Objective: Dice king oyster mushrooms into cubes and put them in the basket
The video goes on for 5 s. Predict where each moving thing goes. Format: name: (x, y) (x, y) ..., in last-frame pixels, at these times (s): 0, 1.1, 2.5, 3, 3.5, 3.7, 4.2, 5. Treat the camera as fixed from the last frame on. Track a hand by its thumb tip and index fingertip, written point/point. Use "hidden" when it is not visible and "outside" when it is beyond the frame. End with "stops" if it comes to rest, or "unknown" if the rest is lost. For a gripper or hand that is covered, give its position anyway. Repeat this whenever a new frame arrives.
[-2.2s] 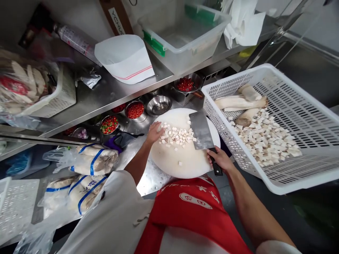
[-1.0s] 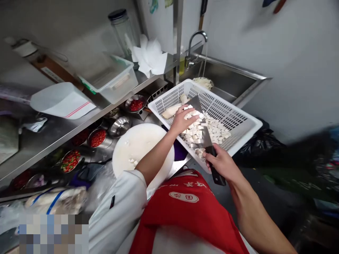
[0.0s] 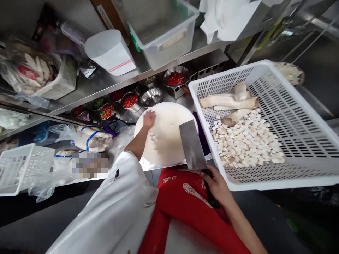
cleaver with black handle: (195, 152) (157, 150) (287, 147) (185, 138) (165, 141) (166, 139) (157, 140) (145, 129)
king oyster mushroom: (228, 102) (228, 102) (191, 93) (173, 120) (159, 142) (161, 141) (161, 144) (156, 140)
right hand: (201, 170)/(203, 172) (160, 160)/(164, 164) (278, 172)/(275, 178) (198, 156)/(196, 155) (176, 154)/(173, 148) (178, 152)/(178, 149) (170, 156)/(171, 157) (155, 140)/(158, 140)

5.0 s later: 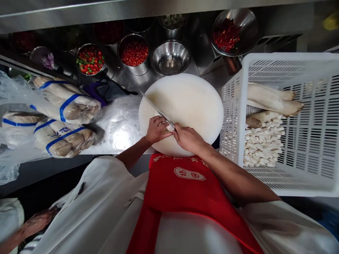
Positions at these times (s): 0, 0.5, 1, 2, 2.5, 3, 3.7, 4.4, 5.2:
cleaver with black handle: (160, 112) (181, 135) (179, 134) (162, 117) (181, 133) (189, 122) (181, 131) (181, 132) (211, 112)
king oyster mushroom: (168, 128) (176, 130) (176, 128) (171, 123) (176, 127) (178, 126) (178, 126) (178, 124) (184, 122)
left hand: (172, 134)/(168, 126) (172, 135)/(168, 126) (172, 134)/(166, 126) (172, 133)/(167, 125) (172, 132)/(168, 125) (171, 130)/(169, 123) (173, 132)/(168, 124) (171, 130)/(167, 126) (181, 118)/(186, 112)
right hand: (175, 133)/(176, 132) (194, 153)/(194, 152) (200, 162)/(198, 160) (180, 139)/(181, 136) (198, 157)/(198, 156) (202, 144)/(202, 143) (199, 155)/(197, 153) (198, 157)/(194, 152) (210, 150)/(210, 145)

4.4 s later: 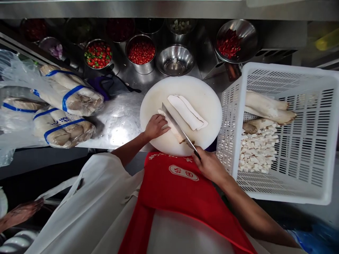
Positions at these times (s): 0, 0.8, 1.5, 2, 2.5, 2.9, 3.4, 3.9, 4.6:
cleaver with black handle: (181, 131) (211, 112) (178, 137) (182, 128) (176, 126) (174, 128) (161, 113) (171, 127) (170, 128)
king oyster mushroom: (177, 122) (183, 121) (158, 113) (170, 125) (170, 127) (169, 125) (169, 125) (171, 129) (169, 126)
left hand: (170, 128)/(167, 124) (181, 117)/(187, 111) (152, 109)/(152, 102) (164, 132)/(166, 124) (165, 132)/(162, 117) (165, 133)/(166, 126) stops
right hand: (195, 155)/(192, 150) (207, 148)/(207, 144) (190, 156)/(187, 151) (193, 151)/(190, 144) (189, 148)/(186, 143) (188, 150)/(184, 145) (175, 135)/(175, 133) (185, 151)/(183, 148) (183, 150)/(182, 148)

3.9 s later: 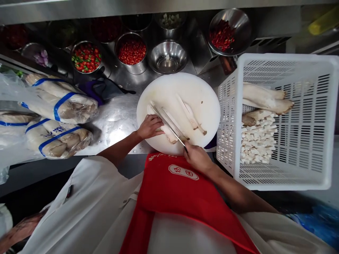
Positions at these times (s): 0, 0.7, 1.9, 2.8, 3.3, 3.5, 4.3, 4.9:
cleaver with black handle: (169, 127) (169, 128) (200, 130) (206, 129) (194, 123) (196, 122) (192, 125) (188, 125)
king oyster mushroom: (169, 128) (168, 126) (169, 125) (173, 115) (168, 117) (169, 116) (174, 115) (171, 116)
left hand: (164, 133)/(163, 125) (163, 133)/(161, 126) (166, 131)/(178, 118) (169, 122)/(165, 107) (160, 117)/(157, 111) (173, 126)/(174, 111) (179, 123)/(180, 119) (177, 124)/(178, 120)
right hand: (186, 149)/(184, 147) (183, 149)/(182, 147) (205, 166)/(203, 157) (205, 157)/(206, 147) (199, 150)/(198, 140) (200, 152)/(199, 143) (200, 156)/(197, 147) (195, 153)/(194, 147)

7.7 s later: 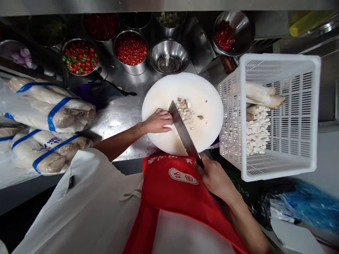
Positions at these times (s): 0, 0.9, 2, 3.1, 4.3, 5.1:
cleaver with black handle: (185, 133) (189, 128) (183, 132) (179, 141) (204, 125) (193, 141)
king oyster mushroom: (172, 119) (176, 118) (176, 115) (175, 115) (173, 112) (173, 111)
left hand: (172, 129)/(172, 126) (178, 138)/(177, 131) (175, 138)/(173, 133) (169, 140)/(168, 139) (170, 124)/(167, 117) (190, 130)/(185, 118)
right hand: (194, 160)/(191, 155) (206, 154)/(202, 151) (201, 155)/(198, 152) (197, 162)/(193, 158) (210, 159)/(206, 145) (187, 157)/(188, 155)

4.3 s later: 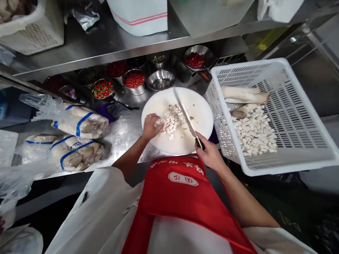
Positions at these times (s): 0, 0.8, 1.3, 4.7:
cleaver with black handle: (187, 119) (185, 137) (271, 128) hidden
king oyster mushroom: (171, 120) (170, 119) (262, 105) (251, 134)
left hand: (163, 124)/(160, 119) (181, 129)/(176, 119) (278, 133)/(280, 111) (170, 138)/(169, 133)
right hand: (197, 147)/(193, 135) (180, 151)/(183, 150) (248, 150)/(253, 153) unknown

